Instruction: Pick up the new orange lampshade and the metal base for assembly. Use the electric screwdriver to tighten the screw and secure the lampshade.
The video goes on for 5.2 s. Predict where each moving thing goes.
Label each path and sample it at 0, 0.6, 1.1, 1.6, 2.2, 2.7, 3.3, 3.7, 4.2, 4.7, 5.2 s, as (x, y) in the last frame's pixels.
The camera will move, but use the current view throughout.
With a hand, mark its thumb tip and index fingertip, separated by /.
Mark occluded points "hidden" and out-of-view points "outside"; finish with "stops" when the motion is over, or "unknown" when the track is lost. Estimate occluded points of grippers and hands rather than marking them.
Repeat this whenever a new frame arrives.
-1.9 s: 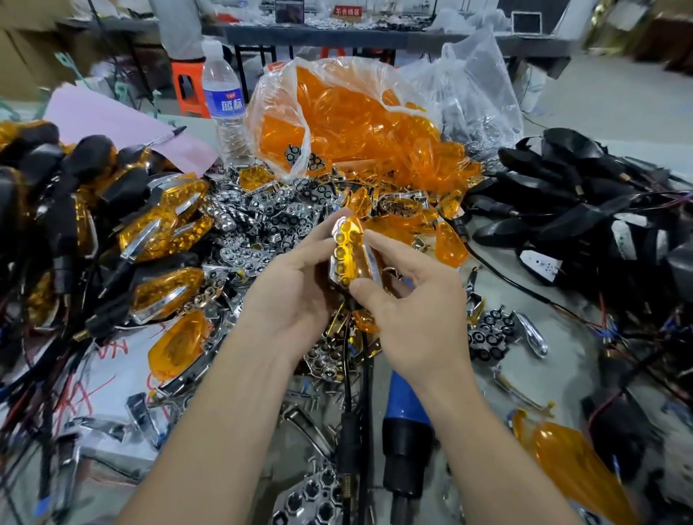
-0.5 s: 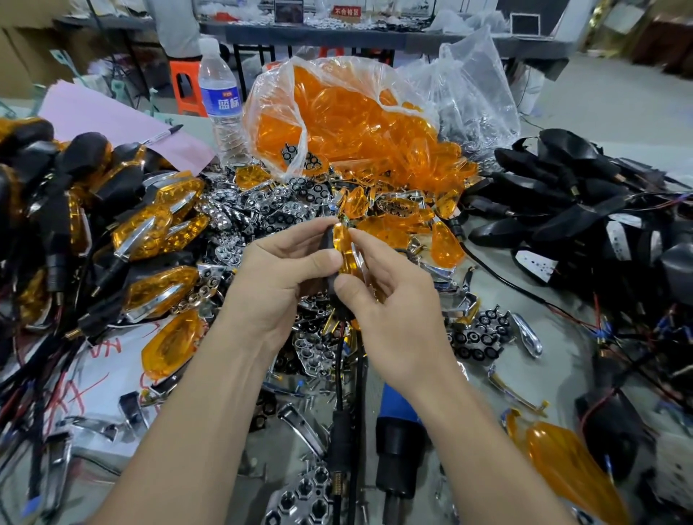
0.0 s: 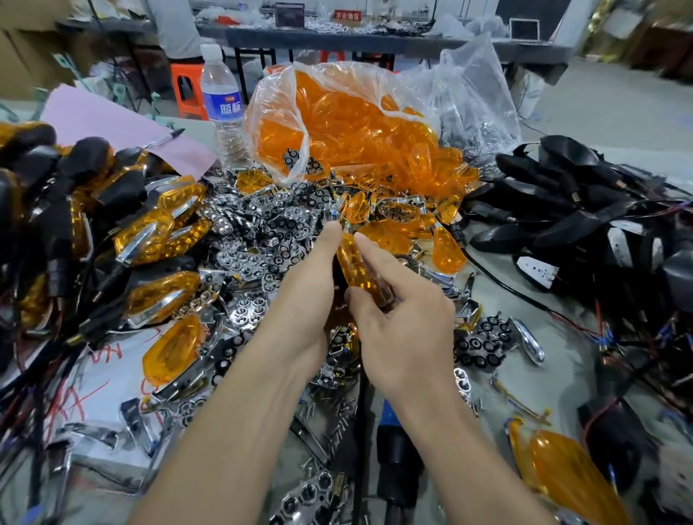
black turn signal with orange lampshade: (355, 268) (357, 268) (352, 254) (374, 254) (369, 248) (373, 267) (385, 264) (400, 265) (308, 234) (313, 252) (356, 270)
left hand: (336, 225)/(376, 257) (361, 228)/(369, 265) (368, 240)/(386, 237) (377, 235)/(395, 211) (358, 237)/(378, 224) (374, 294)/(377, 233) (390, 266)/(388, 239) (399, 299)/(403, 210) (291, 221)/(324, 239) (299, 228)/(326, 257) (362, 295)/(364, 276)
right hand: (355, 292)/(358, 235) (353, 283)/(346, 237) (356, 274)/(348, 232) (363, 268)/(375, 217) (361, 275)/(374, 224) (386, 295)/(388, 214) (399, 287)/(397, 247) (407, 241)/(405, 259) (361, 336)/(360, 347) (368, 354)/(359, 354) (406, 266)/(401, 282)

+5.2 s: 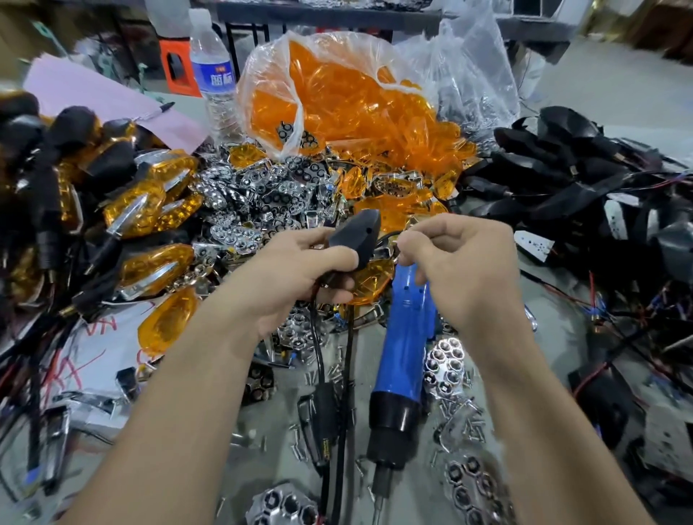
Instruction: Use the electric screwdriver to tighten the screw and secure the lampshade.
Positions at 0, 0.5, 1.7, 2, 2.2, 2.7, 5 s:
black turn signal with orange lampshade: (353, 240) (369, 253) (322, 227) (311, 226) (283, 248) (296, 246) (294, 261)
blue electric screwdriver: (401, 366) (401, 366) (396, 363) (414, 341) (476, 208) (460, 213) hidden
left hand: (359, 266)/(361, 247) (379, 271)/(381, 261) (318, 220)/(336, 223) (309, 215)/(321, 229) (284, 227)/(293, 251) (325, 251)/(310, 277) (315, 280)/(286, 294)
right hand: (403, 234)/(398, 250) (399, 234)/(400, 257) (368, 314)/(423, 304) (386, 295)/(417, 318) (452, 192)/(460, 185) (453, 195)/(450, 188) unknown

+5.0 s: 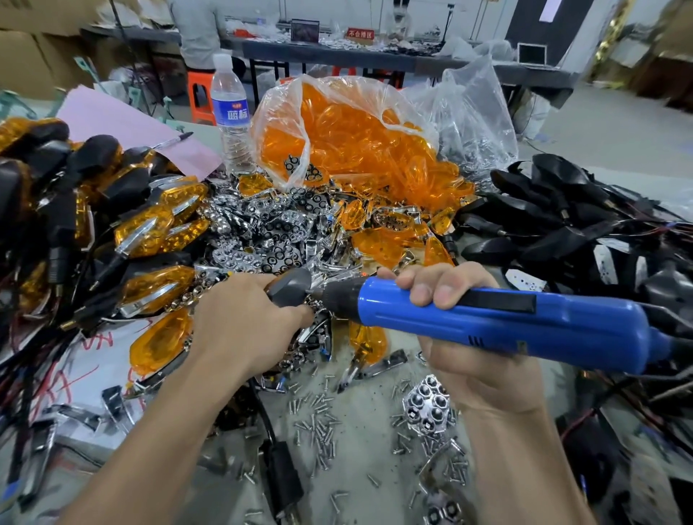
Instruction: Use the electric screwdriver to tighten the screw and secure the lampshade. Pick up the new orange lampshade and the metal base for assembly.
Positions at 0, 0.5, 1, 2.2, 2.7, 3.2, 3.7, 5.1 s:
black turn signal with orange lampshade: (290, 288) (287, 279) (258, 261) (260, 205) (105, 198) stops
blue electric screwdriver: hidden hidden (414, 298) (378, 386) stops
left hand: (308, 308)/(279, 320) (313, 299)/(303, 289) (255, 234)/(282, 254) (235, 286)/(241, 257) (62, 261)/(46, 236) (283, 288)/(285, 250) (267, 271)/(269, 257) (320, 292)/(322, 264)

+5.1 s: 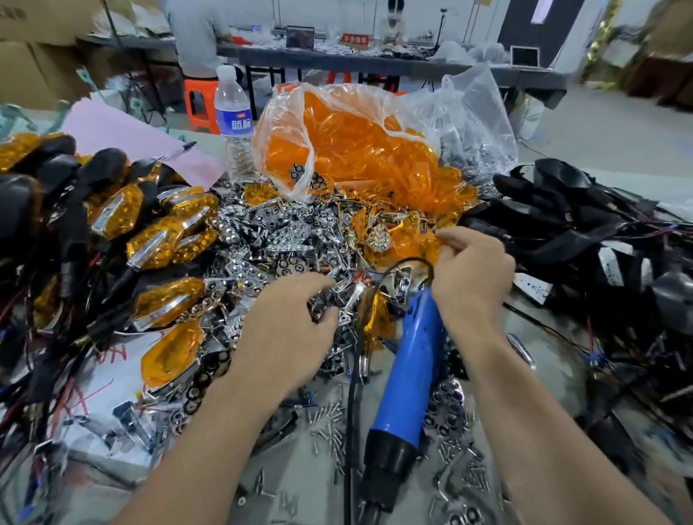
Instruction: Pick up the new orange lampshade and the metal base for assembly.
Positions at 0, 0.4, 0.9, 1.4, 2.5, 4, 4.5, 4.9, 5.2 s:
orange lampshade: (417, 247) (417, 272) (445, 324) (456, 367) (347, 290) (359, 313) (364, 318) (359, 309) (364, 303)
left hand: (332, 301)/(332, 273) (354, 291)/(344, 262) (333, 304)/(336, 284) (350, 308)/(354, 292) (329, 303)/(335, 272) (349, 320)/(355, 281) (362, 305)/(362, 278) (353, 304)/(348, 274) (357, 302)/(353, 264)
right hand: (454, 242)/(439, 226) (431, 271)/(429, 255) (458, 289)/(461, 321) (428, 320)/(433, 335) (484, 325)/(462, 306) (387, 302)/(367, 298) (377, 313)/(366, 303) (371, 310)/(377, 290) (383, 291)/(372, 288)

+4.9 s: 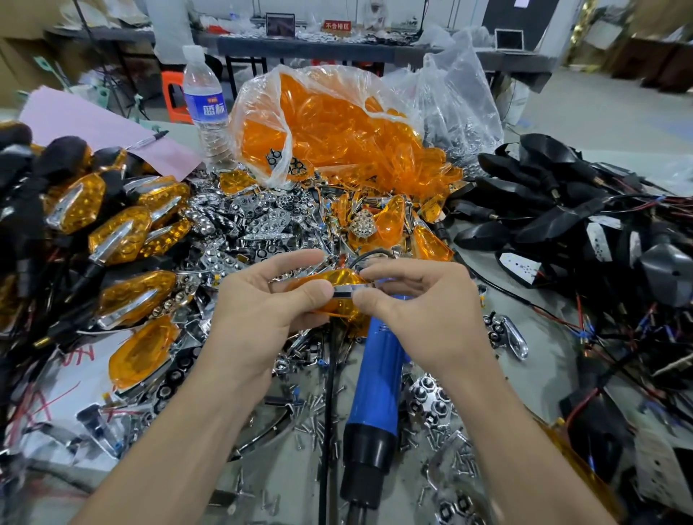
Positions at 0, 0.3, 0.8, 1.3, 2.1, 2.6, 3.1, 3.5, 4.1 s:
orange lampshade: (334, 293) (337, 287) (339, 286) (343, 285) (349, 290) (458, 320) stops
black lamp base with LED board and cable: (483, 237) (483, 237) (483, 237) (483, 237) (483, 237) (490, 238) (454, 227) (318, 277) (327, 276)
left hand: (331, 290)/(325, 259) (333, 287)/(329, 247) (355, 296)/(331, 243) (350, 313)/(352, 260) (347, 299)/(352, 266) (379, 286)/(362, 251) (361, 276)/(348, 249) (323, 247)/(348, 262) (314, 261)/(330, 254)
right hand: (353, 297)/(358, 275) (363, 276)/(352, 273) (371, 283)/(357, 281) (353, 302)/(364, 289) (378, 304)/(372, 285) (509, 255)/(486, 228) (450, 251)/(450, 235) (310, 291)/(319, 275) (326, 301)/(335, 286)

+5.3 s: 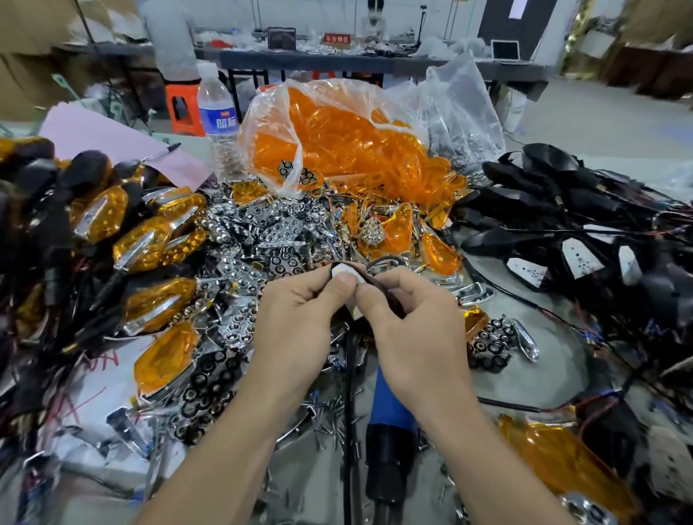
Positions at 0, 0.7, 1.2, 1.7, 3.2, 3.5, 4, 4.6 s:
black lamp base with LED board and cable: (352, 290) (346, 294) (255, 277) (263, 277) (309, 306) (309, 310) (308, 306) (324, 307)
chrome reflector plate with holes: hidden hidden (283, 256) (300, 231) (321, 284) (312, 301) (308, 297) (325, 300)
left hand: (349, 271)/(370, 274) (339, 262)/(363, 278) (242, 254)/(260, 244) (254, 256)/(267, 244) (307, 268)/(323, 268) (315, 275)/(327, 263) (311, 269)/(326, 261) (324, 280)/(340, 263)
right hand: (357, 285)/(355, 294) (352, 274)/(336, 288) (305, 258)/(306, 258) (287, 238)/(292, 232) (337, 292)/(333, 282) (325, 303)/(329, 295) (311, 313)/(323, 261) (325, 316)/(331, 272)

